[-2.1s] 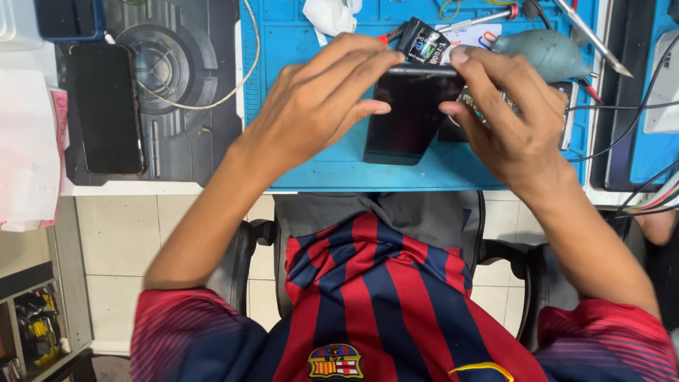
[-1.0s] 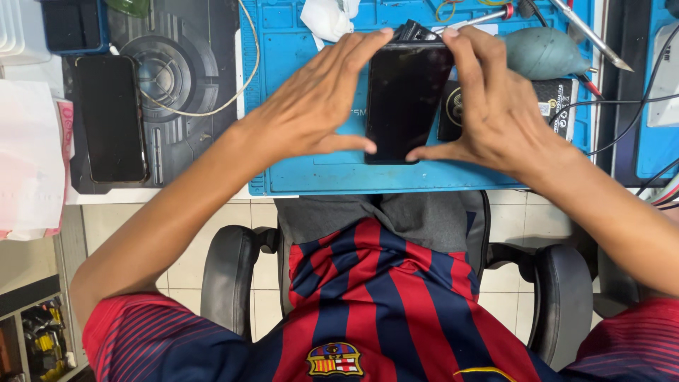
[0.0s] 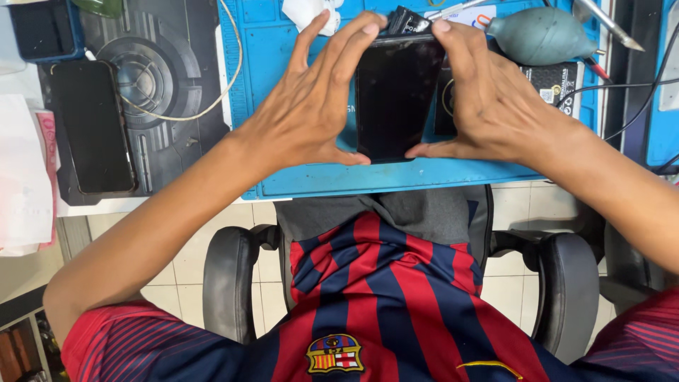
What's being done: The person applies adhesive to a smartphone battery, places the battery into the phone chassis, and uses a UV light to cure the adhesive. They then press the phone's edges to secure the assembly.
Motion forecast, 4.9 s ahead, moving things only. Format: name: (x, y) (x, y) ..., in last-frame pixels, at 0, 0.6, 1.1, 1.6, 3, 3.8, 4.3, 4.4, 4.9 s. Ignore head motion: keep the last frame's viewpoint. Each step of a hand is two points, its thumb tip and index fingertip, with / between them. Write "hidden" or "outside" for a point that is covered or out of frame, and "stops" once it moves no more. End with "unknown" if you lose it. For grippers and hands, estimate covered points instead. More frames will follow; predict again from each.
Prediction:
black smartphone with cracked screen: (395, 99) (400, 114) (401, 121) (397, 119) (393, 98) (379, 126) (384, 148) (403, 172) (386, 150)
left hand: (367, 167)/(367, 36) (375, 91)/(375, 74) (387, 106)/(372, 101) (387, 115)/(374, 82) (374, 160)/(361, 39) (320, 112)/(400, 66) (339, 138)/(395, 85) (355, 158)/(413, 102) (336, 134)/(411, 102)
right hand: (416, 154)/(446, 29) (444, 74)/(461, 59) (431, 99)/(460, 85) (425, 120)/(447, 71) (415, 159)/(443, 30) (405, 159)/(501, 38) (390, 179)/(521, 93) (402, 158)/(553, 91) (381, 152)/(507, 82)

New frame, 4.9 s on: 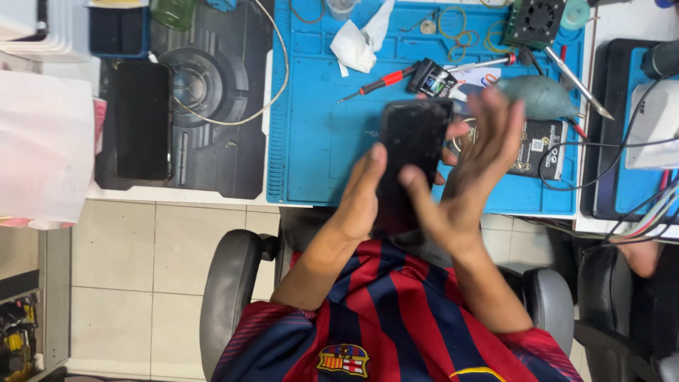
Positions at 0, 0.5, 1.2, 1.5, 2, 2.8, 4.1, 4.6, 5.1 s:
black smartphone with cracked screen: (408, 166) (405, 155) (425, 153) (419, 160) (420, 160) (434, 154) (427, 161) (424, 152) (424, 148)
left hand: (368, 145)/(432, 127) (374, 132)/(421, 119) (390, 128)/(441, 126) (394, 131)/(437, 126) (390, 133)/(441, 118) (405, 127)/(459, 129) (390, 134)/(443, 131) (387, 125)/(437, 120) (394, 128)/(444, 126)
right hand: (400, 168)/(517, 118) (398, 166)/(532, 108) (414, 161)/(542, 120) (412, 168)/(538, 122) (415, 157)/(544, 112) (422, 165)/(558, 123) (417, 166)/(555, 123) (415, 161)/(553, 111) (409, 161)/(531, 110)

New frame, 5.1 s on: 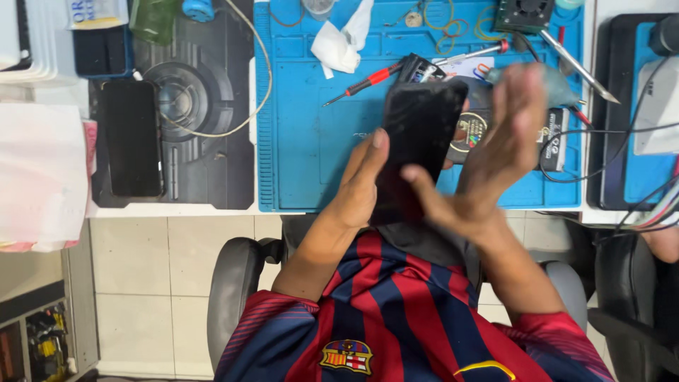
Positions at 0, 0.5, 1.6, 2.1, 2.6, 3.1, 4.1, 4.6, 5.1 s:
black smartphone with cracked screen: (415, 151) (421, 157) (436, 137) (403, 130) (403, 126) (393, 126) (392, 129) (399, 128) (397, 134)
left hand: (381, 133)/(434, 127) (384, 133)/(440, 127) (411, 102)/(405, 89) (379, 104)/(381, 106) (377, 102)/(387, 97) (378, 152)/(373, 87) (381, 177)/(364, 85) (367, 138)/(367, 97) (388, 133)/(377, 117)
right hand: (399, 165)/(518, 113) (416, 160)/(536, 128) (472, 112)/(471, 91) (440, 105)/(430, 91) (435, 94)/(433, 79) (414, 136)/(430, 92) (395, 174)/(445, 80) (416, 144)/(444, 95) (410, 126)/(440, 115)

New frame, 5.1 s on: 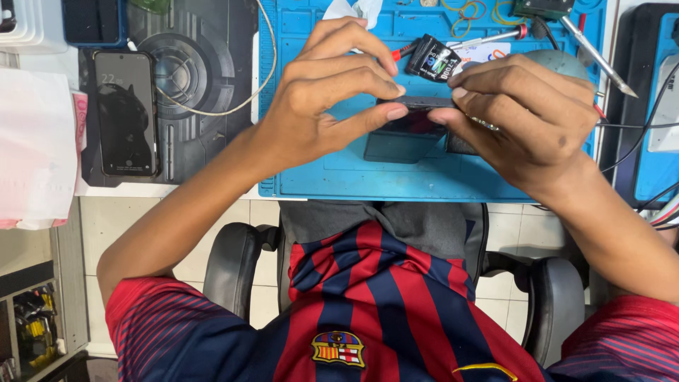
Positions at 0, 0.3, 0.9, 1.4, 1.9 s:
black smartphone with cracked screen: (412, 117) (413, 114) (411, 103) stops
left hand: (401, 115)/(392, 97) (398, 121)/(387, 96) (375, 162)/(376, 41) (381, 155)/(388, 43) (391, 163)/(376, 40)
right hand: (425, 109)/(460, 97) (437, 109)/(465, 95) (429, 162)/(467, 45) (458, 123)/(453, 56) (455, 123)/(455, 49)

